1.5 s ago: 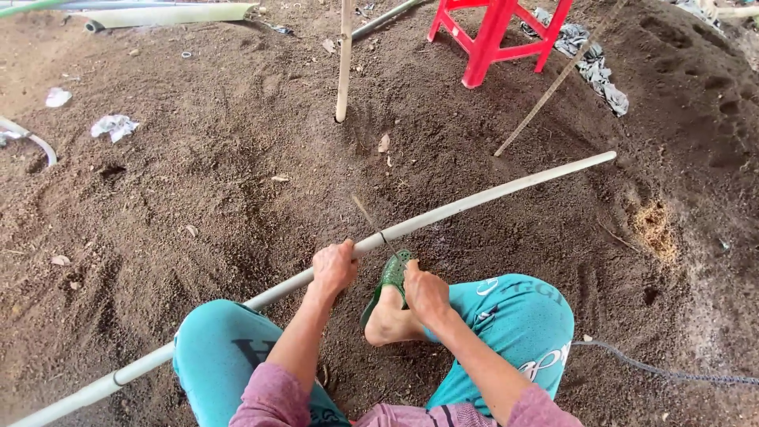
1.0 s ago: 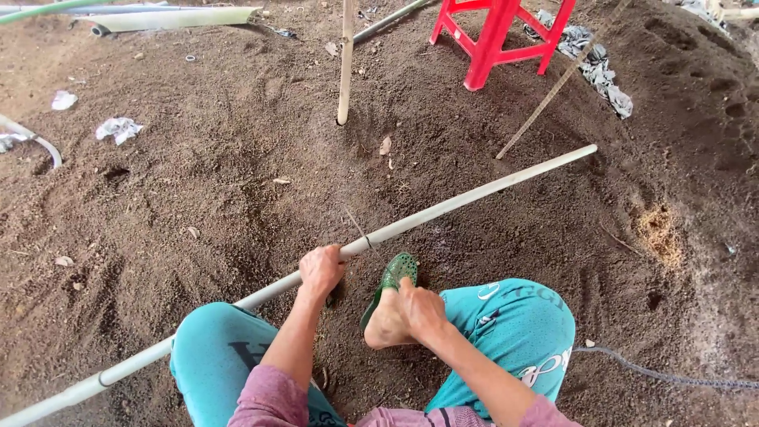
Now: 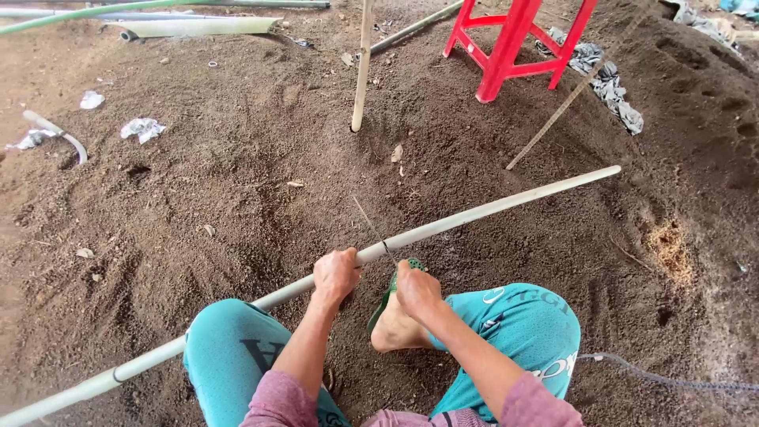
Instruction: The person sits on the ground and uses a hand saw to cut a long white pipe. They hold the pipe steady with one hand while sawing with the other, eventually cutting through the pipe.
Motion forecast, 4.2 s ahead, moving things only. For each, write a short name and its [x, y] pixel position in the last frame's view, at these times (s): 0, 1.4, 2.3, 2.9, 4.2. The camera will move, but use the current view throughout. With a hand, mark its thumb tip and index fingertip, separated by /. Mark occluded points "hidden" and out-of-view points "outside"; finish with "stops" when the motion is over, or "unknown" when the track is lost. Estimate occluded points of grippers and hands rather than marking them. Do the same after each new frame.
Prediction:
thin hand saw blade: [379, 236] [377, 250] [380, 247] [380, 254] [383, 255]
right hand: [404, 281]/[405, 272] [406, 297]/[407, 289] [411, 291]/[413, 283] [408, 295]/[410, 300] [414, 294]/[414, 300]

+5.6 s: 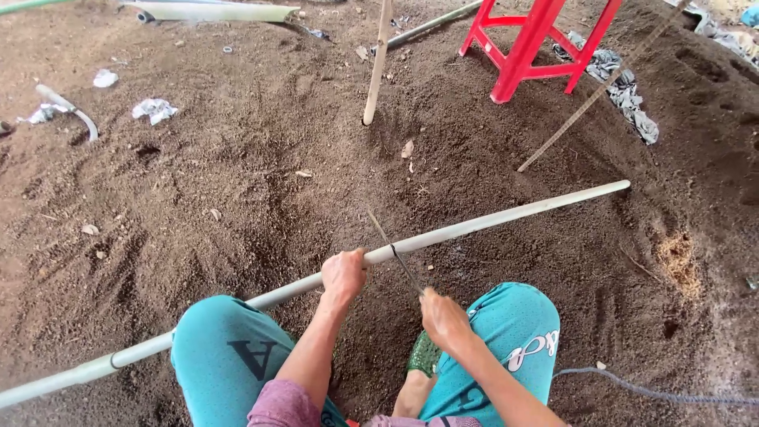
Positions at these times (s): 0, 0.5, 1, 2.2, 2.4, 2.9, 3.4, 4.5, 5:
thin hand saw blade: [395, 251] [395, 246] [390, 239] [398, 254] [394, 232] [393, 239] [399, 251] [394, 239] [391, 237]

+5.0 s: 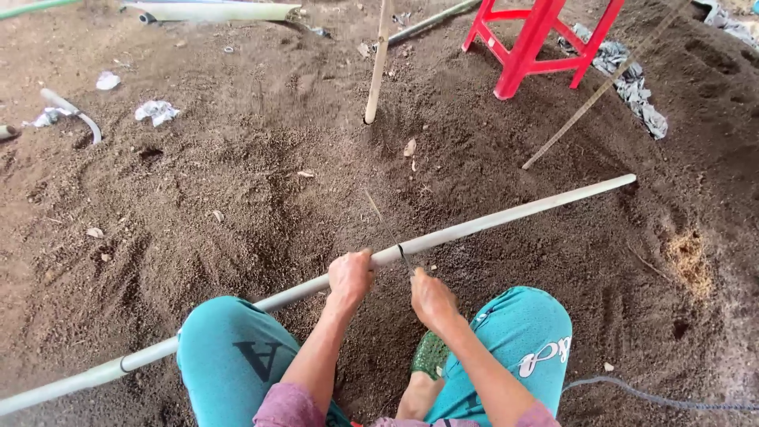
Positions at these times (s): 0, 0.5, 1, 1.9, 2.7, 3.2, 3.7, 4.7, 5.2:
long white pipe: [379, 259] [377, 260] [375, 257] [373, 257] [371, 256] [365, 254] [370, 254] [328, 241] [329, 252]
thin hand saw blade: [390, 235] [389, 235] [393, 243] [393, 248] [385, 236] [388, 248] [383, 230] [373, 149] [355, 192]
left hand: [364, 273]/[367, 263] [365, 274]/[367, 263] [363, 273]/[365, 262] [360, 269]/[362, 260] [357, 269]/[361, 259] [355, 267]/[358, 259] [357, 266]/[362, 255] [308, 256]/[311, 245] [331, 241]/[325, 252]
right hand: [416, 280]/[419, 284] [419, 282]/[421, 285] [423, 292]/[425, 293] [421, 295]/[425, 301] [415, 283]/[416, 285] [416, 294]/[420, 300] [413, 276]/[416, 280] [401, 202]/[385, 209] [360, 212]/[357, 204]

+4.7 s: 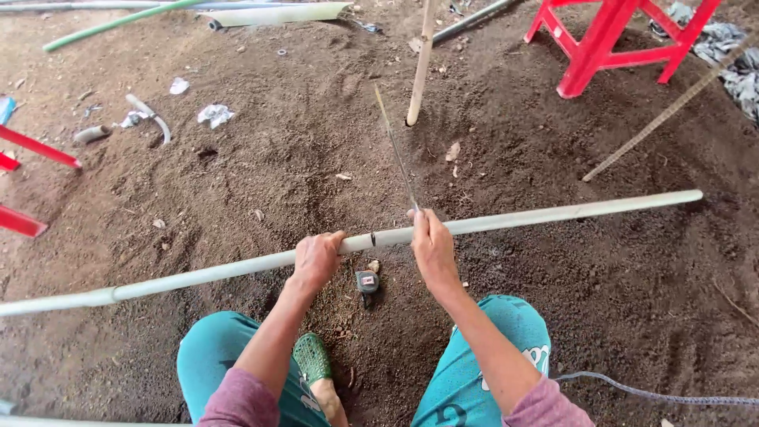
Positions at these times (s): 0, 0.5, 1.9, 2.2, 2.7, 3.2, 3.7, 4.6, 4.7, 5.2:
thin hand saw blade: [397, 154] [381, 196] [335, 189] [331, 187] [299, 169] [363, 239] [372, 240] [370, 249] [368, 238] [366, 241]
left hand: [337, 254]/[340, 243] [350, 245]/[348, 254] [350, 224]/[357, 245] [347, 222]/[355, 242] [334, 234]/[343, 251] [369, 297]/[377, 312] [386, 298]/[387, 305] [390, 305]/[391, 309] [386, 295]/[387, 300] [387, 303]/[390, 309]
right hand: [421, 213]/[407, 217] [383, 218]/[384, 208] [460, 216]/[438, 215] [470, 230]/[461, 248] [470, 218]/[442, 226] [464, 219]/[438, 223] [460, 217]/[436, 222] [446, 225]/[433, 228] [443, 227]/[430, 228] [446, 225]/[424, 226]

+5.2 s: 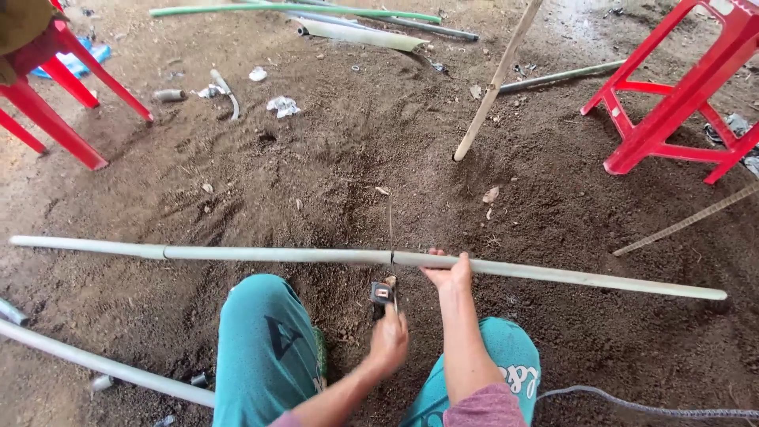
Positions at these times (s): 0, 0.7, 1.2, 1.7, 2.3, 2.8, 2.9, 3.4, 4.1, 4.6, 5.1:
left hand: [399, 315]/[400, 323] [395, 308]/[396, 312] [397, 319]/[398, 326] [395, 308]/[395, 313] [403, 318]/[401, 322] [399, 312]/[400, 318] [396, 302]/[396, 306] [402, 305]/[402, 315] [406, 301]/[402, 313] [406, 307]/[409, 319] [404, 320]/[404, 331]

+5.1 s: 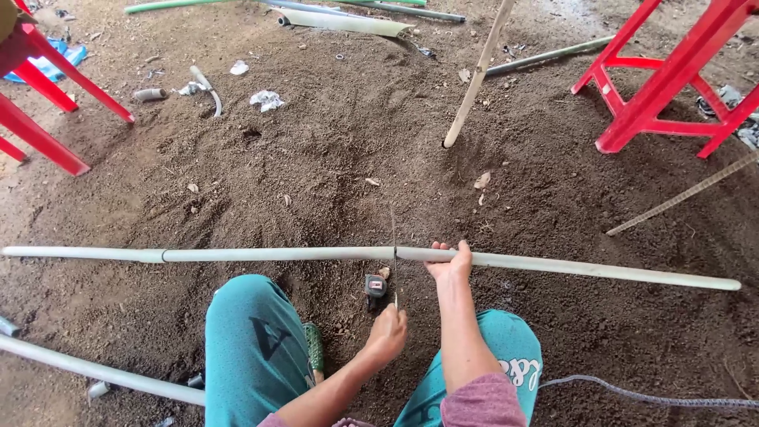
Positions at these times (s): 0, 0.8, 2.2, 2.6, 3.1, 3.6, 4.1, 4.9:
thin hand saw blade: [395, 255] [395, 251] [392, 242] [392, 241] [392, 227] [391, 230] [396, 252] [392, 244]
left hand: [401, 310]/[401, 321] [404, 309]/[407, 319] [400, 301]/[399, 308] [404, 298]/[402, 308] [399, 283]/[400, 291] [399, 289]/[398, 296] [404, 307]/[404, 318] [398, 300]/[396, 307]

